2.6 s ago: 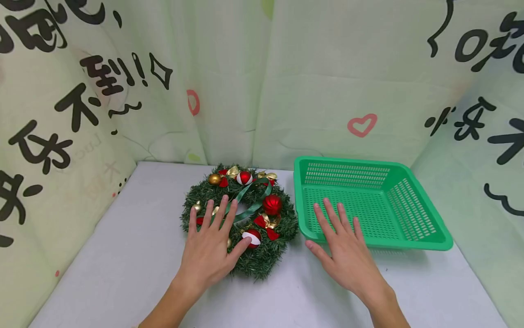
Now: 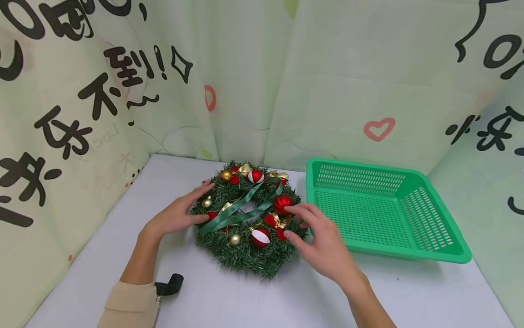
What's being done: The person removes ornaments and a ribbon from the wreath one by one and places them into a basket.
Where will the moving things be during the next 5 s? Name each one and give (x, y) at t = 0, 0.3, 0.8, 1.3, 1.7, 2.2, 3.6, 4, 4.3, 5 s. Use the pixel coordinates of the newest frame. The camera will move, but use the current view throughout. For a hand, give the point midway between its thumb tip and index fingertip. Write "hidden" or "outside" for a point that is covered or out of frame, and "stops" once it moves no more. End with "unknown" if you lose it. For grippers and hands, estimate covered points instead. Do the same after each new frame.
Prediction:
red and white striped ball ornament: (260, 237) (260, 237) (260, 237) (260, 237) (260, 237) (261, 238) (267, 232) (268, 230) (268, 229) (277, 222)
right hand: (291, 222) (283, 226) (276, 230) (271, 233) (267, 235) (266, 237) (273, 232) (274, 230) (274, 229) (284, 222)

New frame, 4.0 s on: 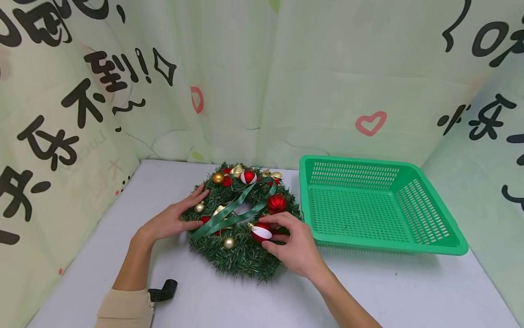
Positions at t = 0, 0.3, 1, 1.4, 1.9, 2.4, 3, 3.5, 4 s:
red and white striped ball ornament: (262, 232) (262, 230) (271, 223) (275, 220) (280, 215) (287, 211) (299, 206) (313, 204) (320, 206)
right hand: (268, 232) (269, 231) (278, 223) (283, 219) (289, 215) (294, 211) (305, 205) (319, 201) (327, 203)

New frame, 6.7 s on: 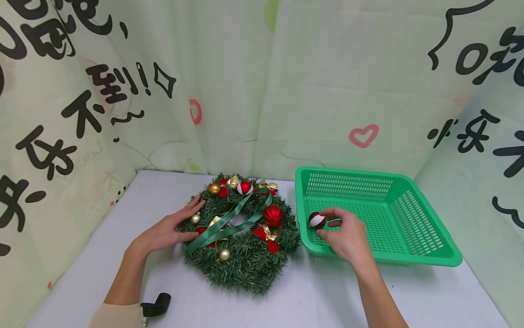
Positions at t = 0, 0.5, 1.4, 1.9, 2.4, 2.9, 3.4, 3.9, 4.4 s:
right hand: (324, 222) (323, 219) (315, 212) (303, 212) (287, 206) (284, 206) (282, 207) (277, 211) (275, 212)

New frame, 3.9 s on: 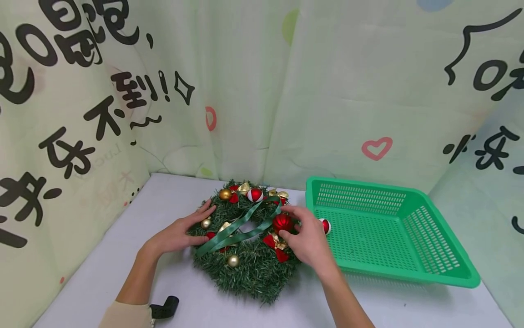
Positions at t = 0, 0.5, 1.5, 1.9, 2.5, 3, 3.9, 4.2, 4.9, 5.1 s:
red ribbed ball ornament: (282, 223) (282, 223) (281, 225) (280, 225) (280, 224) (282, 223) (294, 218) (299, 217) (318, 216) (322, 217)
right hand: (287, 219) (284, 220) (283, 224) (284, 225) (285, 224) (288, 222) (302, 216) (307, 215) (325, 214) (330, 214)

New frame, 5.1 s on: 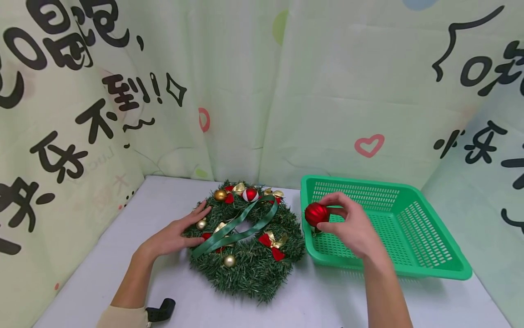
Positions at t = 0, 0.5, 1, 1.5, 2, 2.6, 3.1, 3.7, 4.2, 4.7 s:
red ribbed ball ornament: (317, 215) (328, 219) (328, 222) (323, 227) (321, 230) (324, 236) stops
right hand: (324, 212) (334, 215) (333, 220) (327, 226) (326, 229) (328, 227) (328, 224) (327, 220) (323, 216) (315, 212)

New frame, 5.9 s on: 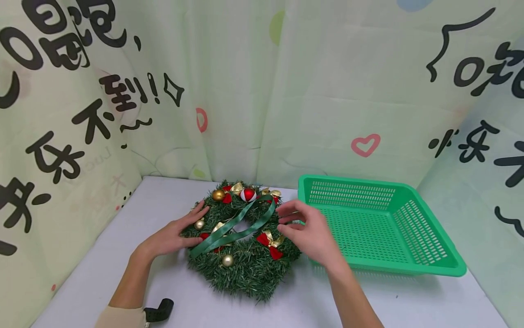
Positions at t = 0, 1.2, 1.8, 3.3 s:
right hand: (284, 219) (245, 246) (238, 254) (233, 262)

